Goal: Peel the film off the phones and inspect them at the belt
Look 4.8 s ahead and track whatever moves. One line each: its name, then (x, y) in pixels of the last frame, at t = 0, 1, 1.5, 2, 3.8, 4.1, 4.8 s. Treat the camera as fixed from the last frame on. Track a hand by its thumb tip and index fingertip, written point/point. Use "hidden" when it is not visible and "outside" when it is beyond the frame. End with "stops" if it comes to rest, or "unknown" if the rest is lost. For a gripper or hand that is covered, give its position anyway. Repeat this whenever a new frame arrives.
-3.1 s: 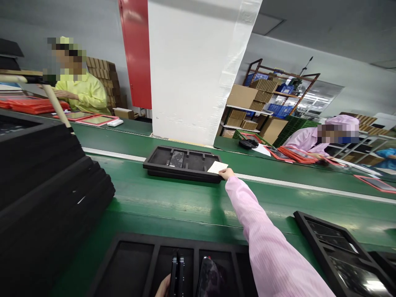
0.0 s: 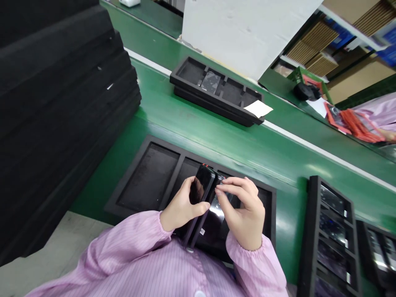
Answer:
black foam tray with a note: (218, 87) (218, 87) (218, 87) (218, 87) (218, 87) (218, 87) (228, 85)
black phone with film: (198, 196) (200, 195) (198, 195) (191, 198) hidden (195, 176) (195, 176)
black phone with film: (206, 208) (207, 208) (206, 209) (206, 205) (244, 89) stops
right hand: (219, 189)/(217, 190) (216, 190)/(216, 192) (217, 188)/(222, 185) (200, 213)/(200, 194) (272, 114)/(275, 116) (268, 112)/(265, 116) (278, 107)/(275, 108)

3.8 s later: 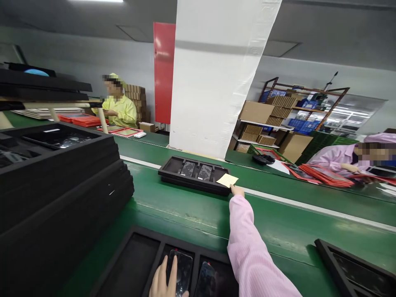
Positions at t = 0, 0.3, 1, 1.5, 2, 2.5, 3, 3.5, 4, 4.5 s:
pale yellow paper note: (227, 180) (227, 180) (227, 180) (255, 183) (256, 182) (227, 176) (225, 179) stops
black foam tray with a note: (196, 172) (196, 172) (194, 169) (238, 167) (234, 162) (199, 168) (197, 171) stops
black phone with film: (187, 169) (187, 169) (187, 166) (192, 159) (212, 186) hidden hidden hidden hidden hidden
black phone with film: hidden (176, 271) (176, 271) (176, 271) (176, 271) (176, 271) (176, 271) outside outside outside
black phone with film: (205, 172) (205, 172) (205, 172) (242, 167) (240, 163) (207, 168) (206, 172) (203, 170) stops
black phone with white label: (211, 280) (211, 280) (211, 280) (211, 280) (211, 280) (211, 280) (211, 280) (211, 280) outside outside
right hand: (232, 183)/(236, 183) (230, 182)/(231, 184) (233, 178)/(232, 179) (253, 187)/(263, 191) (256, 188)/(265, 190) (232, 182)/(237, 181) (235, 183)/(237, 183) (221, 226)/(225, 216) outside/(214, 264) outside/(193, 258)

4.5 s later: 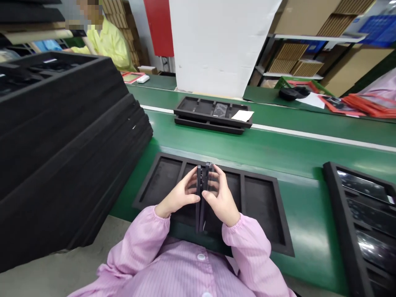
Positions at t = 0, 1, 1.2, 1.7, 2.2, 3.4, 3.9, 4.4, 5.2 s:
black phone with film: (199, 196) (191, 191) (192, 195) (197, 201) (198, 197) stops
black phone with white label: (205, 196) (220, 188) (214, 198) (201, 200) (201, 196) (206, 195) stops
left hand: (202, 198)/(199, 167) (193, 189)/(192, 168) (193, 189)/(199, 178) (199, 200)/(200, 176) (202, 198)/(201, 169) (203, 181)/(206, 164) (203, 187)/(205, 164) (201, 193)/(203, 163) (205, 200)/(204, 170)
right hand: (203, 191)/(212, 166) (225, 171)/(218, 170) (223, 167)/(216, 173) (203, 173)/(204, 164) (205, 168)/(199, 159) (206, 181)/(206, 162) (204, 187)/(206, 162) (199, 188)/(205, 163) (198, 202)/(205, 168)

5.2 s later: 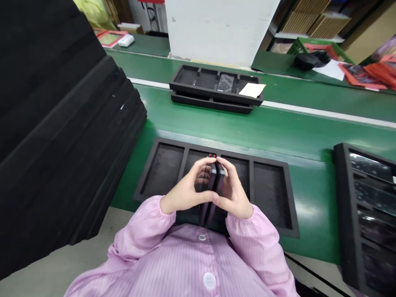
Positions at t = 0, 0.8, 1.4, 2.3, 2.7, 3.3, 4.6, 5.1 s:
black phone with film: (209, 190) (205, 206) (216, 204) (210, 180) (216, 207) (347, 254) hidden hidden
black phone with white label: (217, 191) (213, 211) (226, 204) (217, 182) (226, 207) (346, 269) hidden hidden
black four-slot foam tray: (217, 185) (217, 185) (217, 185) (217, 185) (217, 185) (208, 189) (245, 102) (266, 110)
left hand: (219, 197)/(215, 160) (213, 231)/(219, 190) (210, 219)/(222, 199) (225, 219)/(218, 154) (223, 217)/(235, 219) (196, 220)/(198, 211) (157, 180)/(158, 169) (169, 180)/(171, 171)
right hand: (209, 199)/(217, 159) (215, 212)/(226, 169) (212, 215)/(215, 168) (196, 211)/(223, 156) (244, 183)/(223, 177) (380, 254)/(328, 221) unknown

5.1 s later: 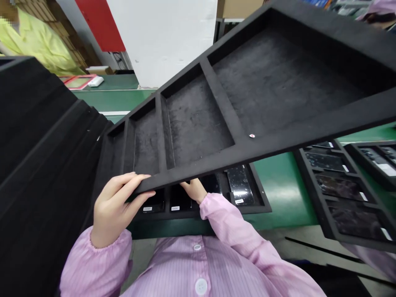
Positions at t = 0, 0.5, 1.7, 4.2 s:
black four-slot foam tray: (213, 116) (192, 175) (172, 101) hidden
black foam tray of phones: (201, 191) (201, 191) (201, 191) outside
left hand: (150, 187)/(148, 177) (168, 211)/(173, 204) (167, 111)/(167, 107) (271, 248)/(293, 237)

